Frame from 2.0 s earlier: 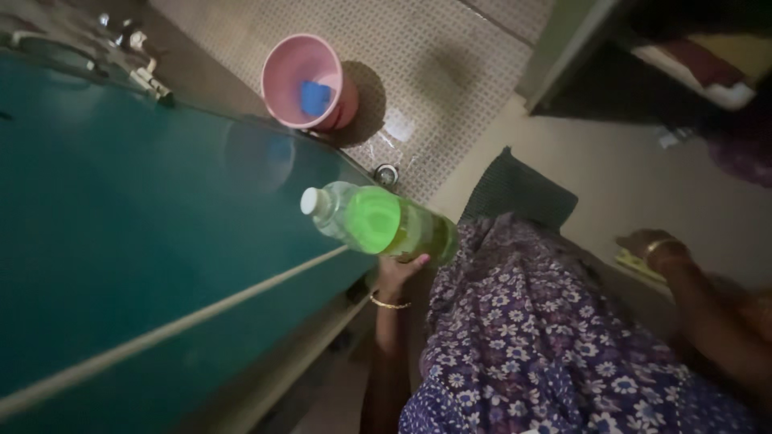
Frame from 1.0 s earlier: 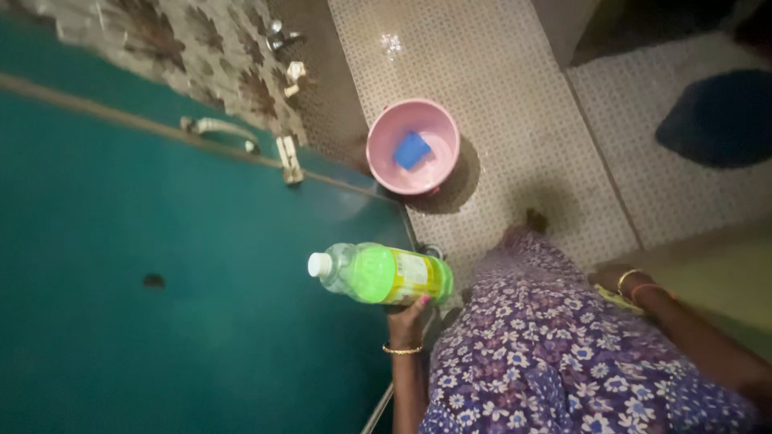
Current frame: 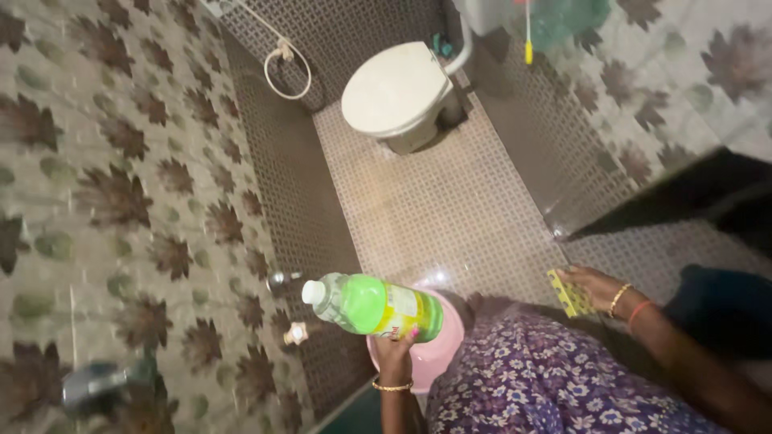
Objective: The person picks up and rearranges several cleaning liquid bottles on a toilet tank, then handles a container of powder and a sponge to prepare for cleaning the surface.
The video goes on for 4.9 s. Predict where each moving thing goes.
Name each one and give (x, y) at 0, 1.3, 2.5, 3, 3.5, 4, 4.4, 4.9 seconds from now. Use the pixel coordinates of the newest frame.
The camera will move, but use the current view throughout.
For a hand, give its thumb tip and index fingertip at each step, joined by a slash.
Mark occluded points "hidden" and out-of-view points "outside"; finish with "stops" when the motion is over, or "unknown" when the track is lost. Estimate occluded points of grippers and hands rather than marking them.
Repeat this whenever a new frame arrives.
bottle of green cleaning liquid: (375, 307) outside outside outside stops
yellow patterned sponge pack: (569, 293) outside outside outside outside outside outside outside
left hand: (415, 329)/(389, 303) outside outside outside outside outside outside outside
right hand: (555, 269)/(546, 276) outside outside outside outside outside outside outside

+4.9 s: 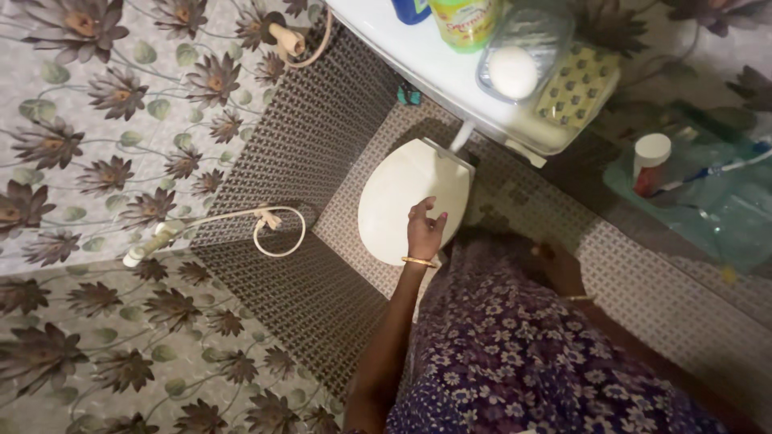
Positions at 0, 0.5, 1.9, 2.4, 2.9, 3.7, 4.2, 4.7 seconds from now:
blue toilet cleaner bottle: (411, 10) (411, 10) (411, 10) (411, 10) (411, 10) (411, 10) outside outside
left hand: (445, 215)/(433, 198) (395, 102)/(374, 82) outside outside outside outside outside outside
right hand: (535, 249)/(545, 243) (548, 270)/(557, 266) (567, 241)/(572, 235) (567, 252)/(569, 245) (566, 252)/(565, 243) unknown

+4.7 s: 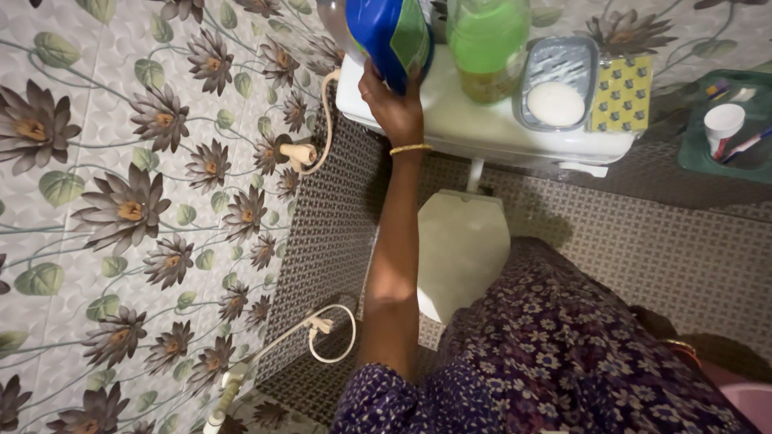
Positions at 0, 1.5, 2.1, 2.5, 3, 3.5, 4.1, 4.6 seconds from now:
bottle of green cleaning liquid: (489, 39) (451, 40) (446, 35) stops
yellow patterned sponge pack: (620, 95) (620, 95) (620, 95) (620, 95) (620, 95) (602, 105) (582, 88) (592, 97)
grey soap dish with white soap: (557, 83) (557, 83) (556, 88) (517, 82) (512, 86) stops
left hand: (419, 68)/(367, 60) (479, 91)/(413, 66) (529, 114)/(510, 98) (493, 111)/(482, 99) (499, 150)/(483, 136) (541, 170)/(525, 146) (477, 150)/(463, 127) (486, 127)/(468, 107)

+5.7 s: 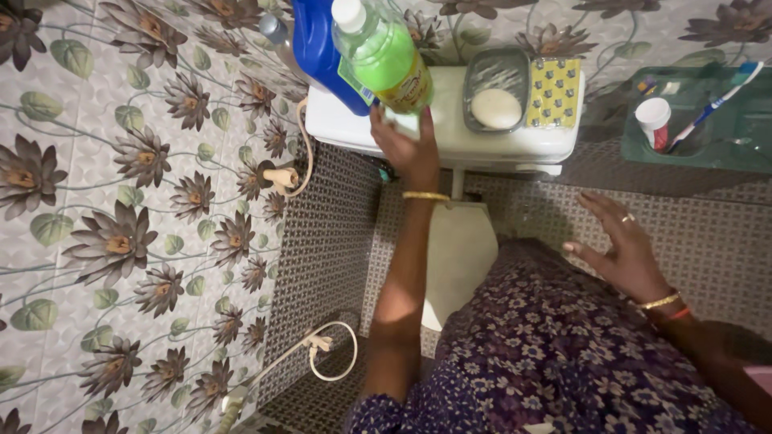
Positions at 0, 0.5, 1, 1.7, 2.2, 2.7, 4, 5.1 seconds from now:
bottle of green cleaning liquid: (386, 55) (384, 50) (413, 55) (398, 74) stops
blue toilet cleaner bottle: (326, 54) (326, 54) (326, 54) (326, 61) (353, 60) (340, 69) (347, 79) (347, 79)
clear bottle with colourful label: (282, 45) (282, 45) (282, 45) (282, 45) (282, 45) (282, 45) (282, 45) (289, 60)
small amber bottle with white cap: hidden hidden hidden hidden (318, 70) (318, 70) (332, 85) (351, 98)
left hand: (431, 108)/(380, 104) (431, 87)/(380, 71) (438, 99)/(390, 83) (366, 82)/(326, 75) (385, 84)/(355, 73) (363, 87)/(339, 76) (352, 93)/(336, 89) (319, 79)/(275, 74)
right hand: (567, 251)/(581, 198) (579, 268)/(584, 234) (571, 266)/(572, 234) (575, 271)/(573, 242) (575, 271)/(570, 242) (576, 272)/(571, 243) (583, 278)/(578, 250) (585, 280)/(580, 252)

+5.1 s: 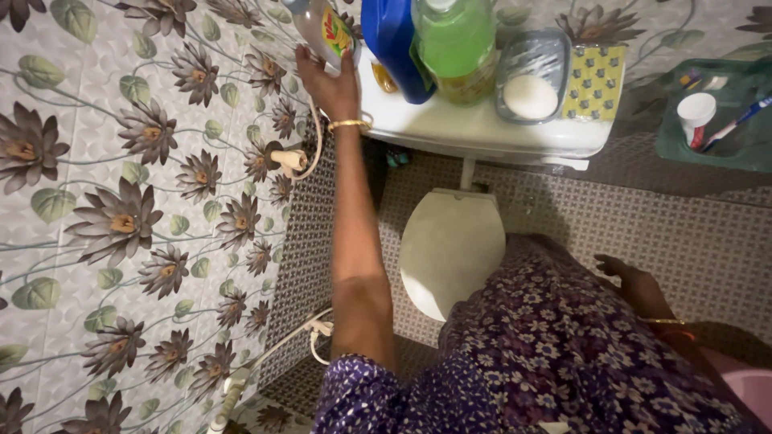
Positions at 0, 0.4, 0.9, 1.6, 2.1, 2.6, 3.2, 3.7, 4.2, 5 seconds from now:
blue toilet cleaner bottle: (394, 43) (394, 43) (394, 43) (394, 43) (394, 43) (394, 43) (394, 43) (394, 43) (385, 44) (368, 39)
clear bottle with colourful label: (322, 29) (334, 40) (355, 47) (327, 36) (320, 37) stops
small amber bottle with white cap: (382, 75) (382, 75) (382, 75) (382, 75) (382, 75) (386, 75) (357, 64) (354, 56) (354, 56) hidden
left hand: (347, 53)/(301, 44) (361, 63)/(333, 53) (383, 76)/(352, 51) (356, 64)/(331, 55) (368, 89)/(328, 76) (398, 88)/(376, 73) (372, 78)/(349, 71) (415, 96)/(376, 79) (422, 73)/(373, 65) (492, 105)/(430, 72)
right hand: (599, 281)/(597, 254) (602, 283)/(596, 254) (598, 282)/(596, 255) (601, 286)/(596, 257) (600, 288)/(595, 259) (591, 289)/(589, 260) (592, 293)/(584, 263) (584, 288)/(582, 260) (587, 290)/(585, 263) (591, 291)/(585, 262)

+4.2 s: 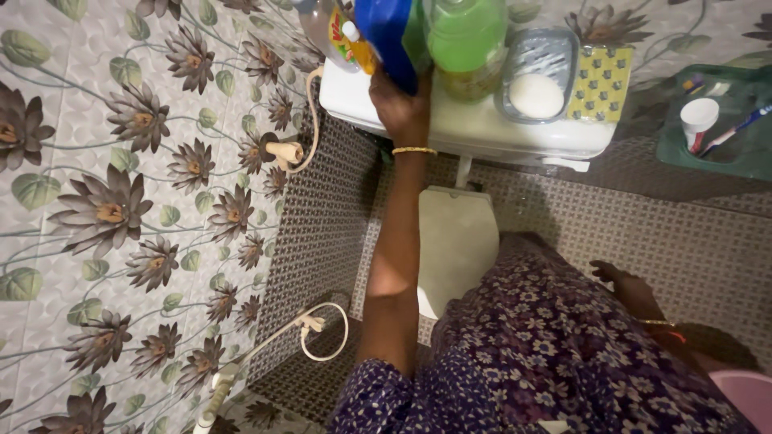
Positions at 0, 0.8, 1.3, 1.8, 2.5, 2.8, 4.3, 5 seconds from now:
bottle of green cleaning liquid: (466, 40) (466, 40) (443, 34) (430, 31) stops
yellow patterned sponge pack: (600, 84) (600, 84) (600, 84) (600, 84) (600, 84) (600, 84) (584, 70) (591, 88)
grey soap dish with white soap: (539, 76) (539, 76) (539, 76) (539, 76) (539, 70) (508, 65) stops
blue toilet cleaner bottle: (393, 36) (377, 33) stops
left hand: (428, 68)/(379, 60) (499, 99)/(436, 66) (485, 67)/(412, 51) (456, 86)/(404, 70) (507, 99)/(491, 84) (480, 97)/(473, 85) (510, 134)/(487, 108) (490, 99)/(469, 81)
right hand: (593, 288)/(592, 261) (597, 289)/(591, 260) (598, 289)/(596, 262) (596, 286)/(596, 262) (598, 286)/(594, 260) (599, 285)/(592, 258) (557, 123)/(575, 47) (560, 156)/(588, 77)

